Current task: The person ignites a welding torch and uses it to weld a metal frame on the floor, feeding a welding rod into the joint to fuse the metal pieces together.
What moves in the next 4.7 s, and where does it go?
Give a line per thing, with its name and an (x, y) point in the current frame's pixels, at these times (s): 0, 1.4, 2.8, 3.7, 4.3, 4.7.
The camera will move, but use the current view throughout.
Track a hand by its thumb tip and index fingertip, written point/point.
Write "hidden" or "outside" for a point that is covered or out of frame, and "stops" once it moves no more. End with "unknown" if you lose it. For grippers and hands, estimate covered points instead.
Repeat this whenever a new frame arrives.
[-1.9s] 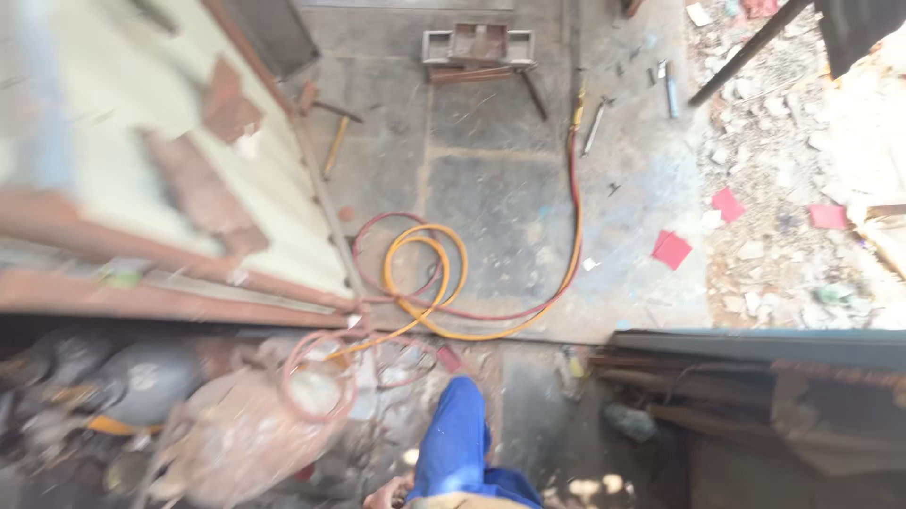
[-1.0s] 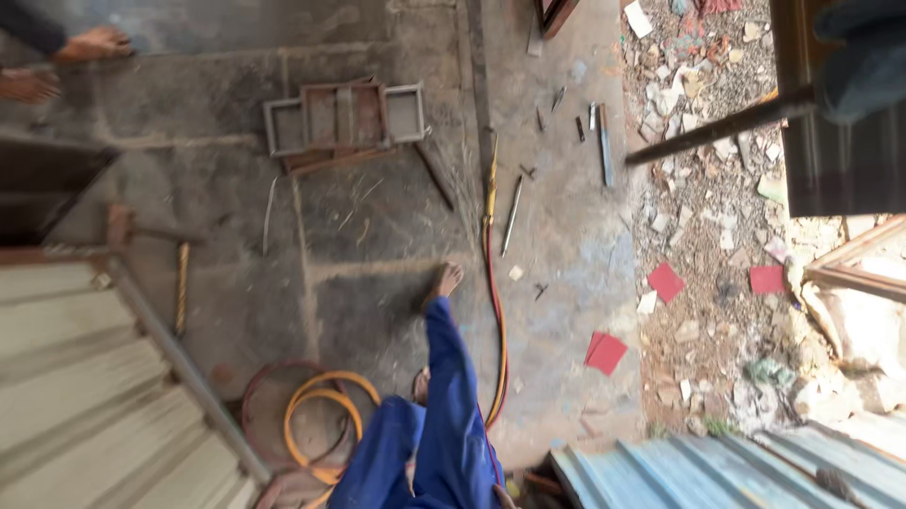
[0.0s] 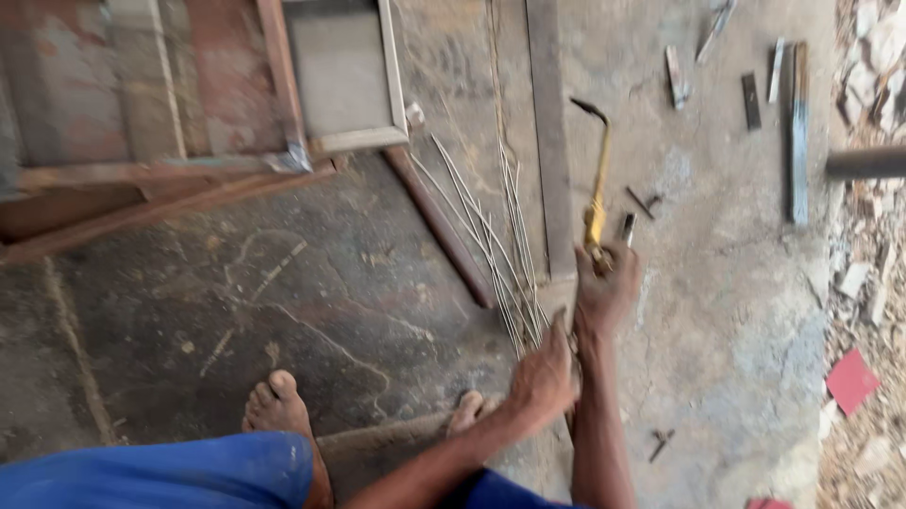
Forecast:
brass welding torch: (596, 221) (562, 224) (657, 298) (645, 277) stops
long silver gas lighter: (627, 230) (627, 230) (611, 242) (600, 234) stops
left hand: (572, 370)/(556, 310) (582, 330)/(578, 323) (538, 325)/(559, 312) (543, 312)/(539, 310) (554, 307)/(543, 309) (554, 304)/(543, 309)
right hand: (575, 242)/(599, 243) (548, 252)/(571, 255) (646, 335)/(663, 331) (639, 302)/(654, 300) (639, 300)/(656, 292) (642, 300)/(660, 291)

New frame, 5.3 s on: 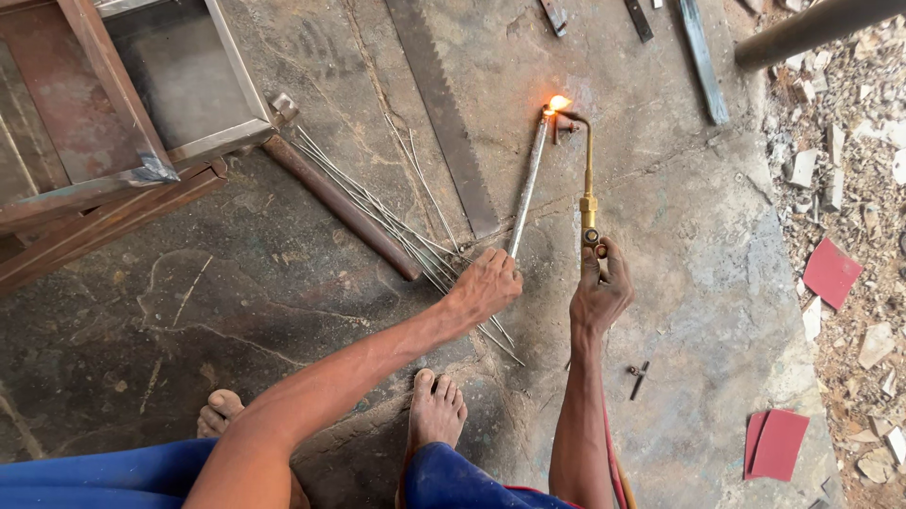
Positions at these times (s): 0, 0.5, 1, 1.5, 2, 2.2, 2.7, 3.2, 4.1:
brass welding torch: (589, 212) (624, 246) (621, 257) (619, 255) (619, 254) (618, 253) (617, 254) (610, 261) (587, 218)
left hand: (504, 278)/(497, 277) (607, 314)/(644, 285) (604, 311)/(646, 294) (607, 310)/(643, 296) (606, 315)/(639, 297) (601, 314)/(636, 300) (602, 303)/(638, 294) (597, 310)/(623, 300) (500, 281)/(496, 283)
right hand: (590, 244)/(604, 233) (628, 311)/(647, 299) (618, 322)/(643, 303) (613, 320)/(638, 303) (613, 320)/(636, 307) (614, 320)/(633, 303) (614, 321)/(635, 304) (606, 328)/(627, 309) (584, 261)/(600, 249)

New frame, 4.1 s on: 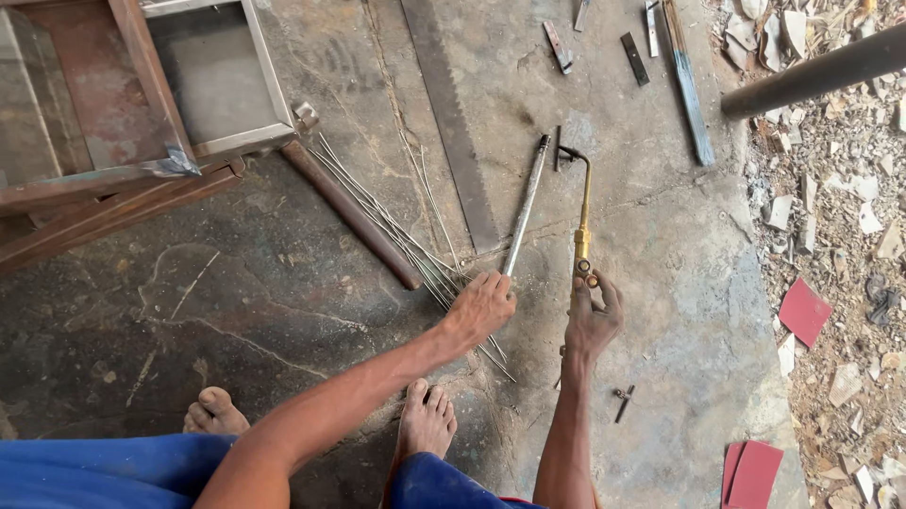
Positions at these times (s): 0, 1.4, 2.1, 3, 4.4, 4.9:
brass welding torch: (582, 240) (608, 275) stops
left hand: (496, 297)/(492, 298) (595, 329)/(631, 314) (595, 335)/(630, 315) (592, 334)/(622, 317) (589, 323)/(621, 313) (584, 327)/(617, 315)
right hand: (578, 281)/(594, 270) (606, 338)/(625, 326) (604, 340)/(631, 337) (600, 339)/(622, 330) stops

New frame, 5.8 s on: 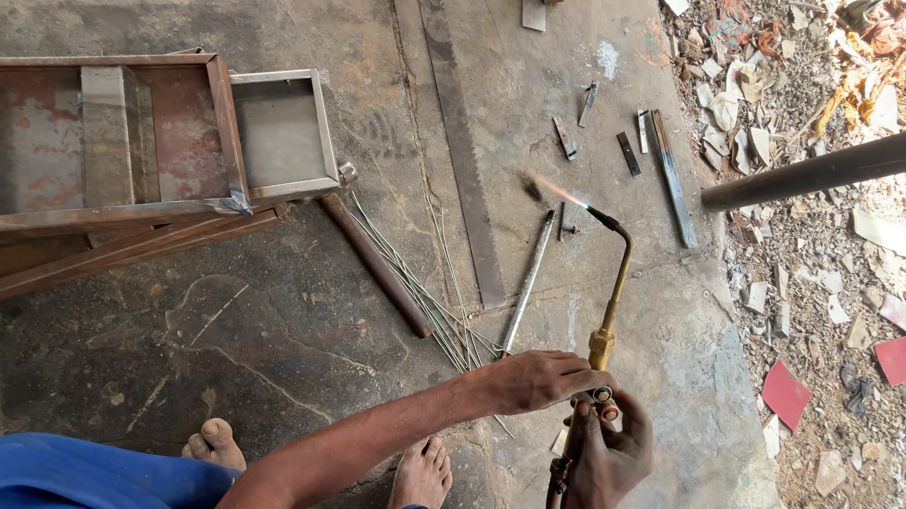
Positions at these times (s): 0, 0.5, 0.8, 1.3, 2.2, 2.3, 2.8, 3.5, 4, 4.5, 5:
left hand: (581, 390)/(610, 379) (579, 389)/(608, 384) (580, 394)/(611, 385) (577, 395)/(608, 388) stops
right hand: (586, 407)/(611, 394) (579, 418)/(572, 410) (580, 421)/(573, 409) (581, 416)/(571, 407) (591, 422)/(616, 412) (590, 421)/(614, 412) (592, 422)/(616, 415) (590, 421)/(619, 421) (596, 425)/(619, 419) (593, 425)/(620, 419) (592, 423)/(612, 415)

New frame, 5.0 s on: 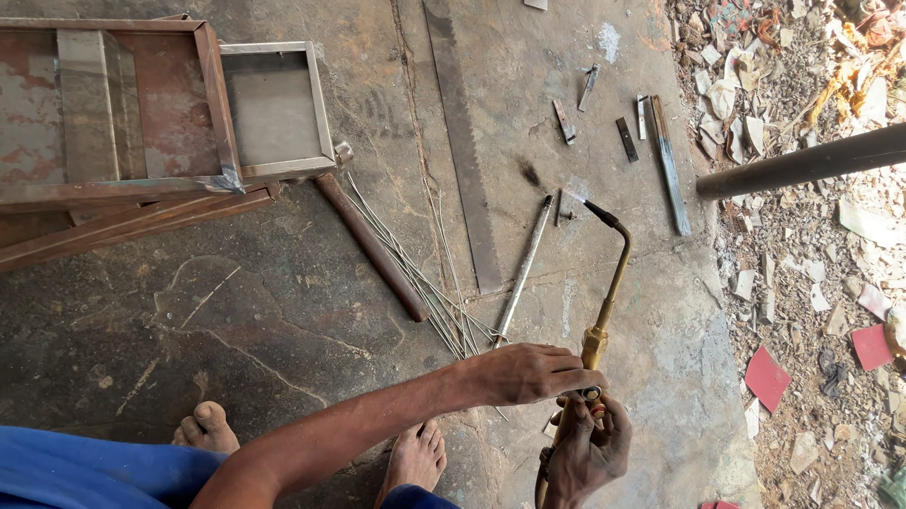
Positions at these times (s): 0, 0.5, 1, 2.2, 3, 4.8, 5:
brass welding torch: (595, 344) (594, 343) (594, 344) (592, 342) (594, 353) hidden (505, 266)
thin bent welding rod: hidden hidden hidden hidden hidden (4, 345) (39, 348)
left hand: (571, 384)/(602, 376) (572, 383)/(605, 376) (573, 385)/(604, 377) (571, 382)/(602, 375) (581, 395)/(615, 384) (36, 372)/outside (38, 381)/(40, 379)
right hand: (584, 404)/(603, 396) (586, 405)/(602, 394) (585, 404)/(601, 393) (582, 403)/(599, 391) (584, 429)/(568, 400) (388, 300)/(372, 313) (401, 335)/(383, 347)

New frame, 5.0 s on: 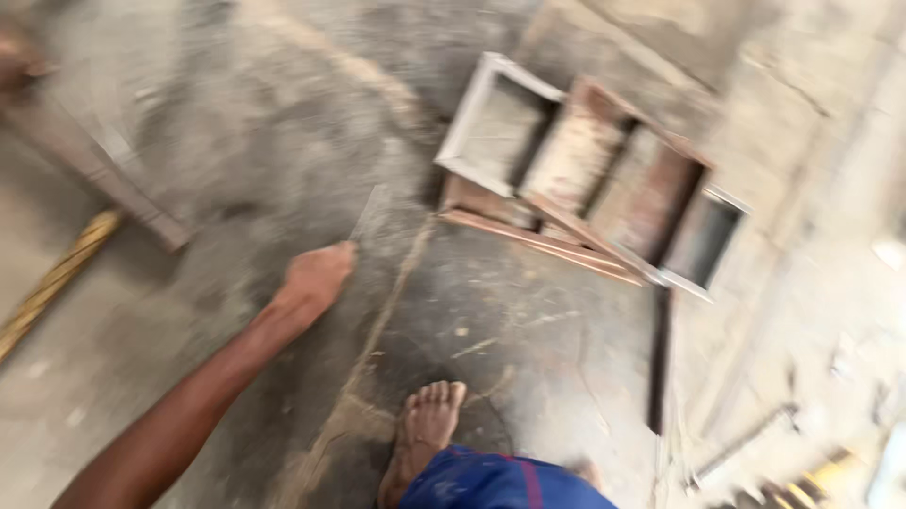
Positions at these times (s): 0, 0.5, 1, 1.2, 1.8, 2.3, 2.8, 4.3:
brass welding torch: (810, 481) (650, 388) (680, 360) (657, 360) (622, 376) (735, 378) (768, 390) (627, 374)
thin bent welding rod: (354, 240) (342, 237) (472, 175) (501, 199) (510, 198) (618, 306) (719, 407) (531, 163)
left hand: (339, 263)/(340, 261) (332, 262)/(316, 247) (513, 187)/(512, 180) (532, 207)/(533, 202) (542, 206)/(543, 197) (700, 353)/(734, 349) (751, 454)/(759, 431) (545, 166)/(549, 164)
right hand: (649, 446)/(612, 435) (658, 437)/(616, 427) (706, 432)/(650, 410) (671, 418)/(623, 418) (660, 443)/(606, 439) (703, 432)/(696, 421) (734, 450)/(699, 432) (625, 459)/(596, 431)

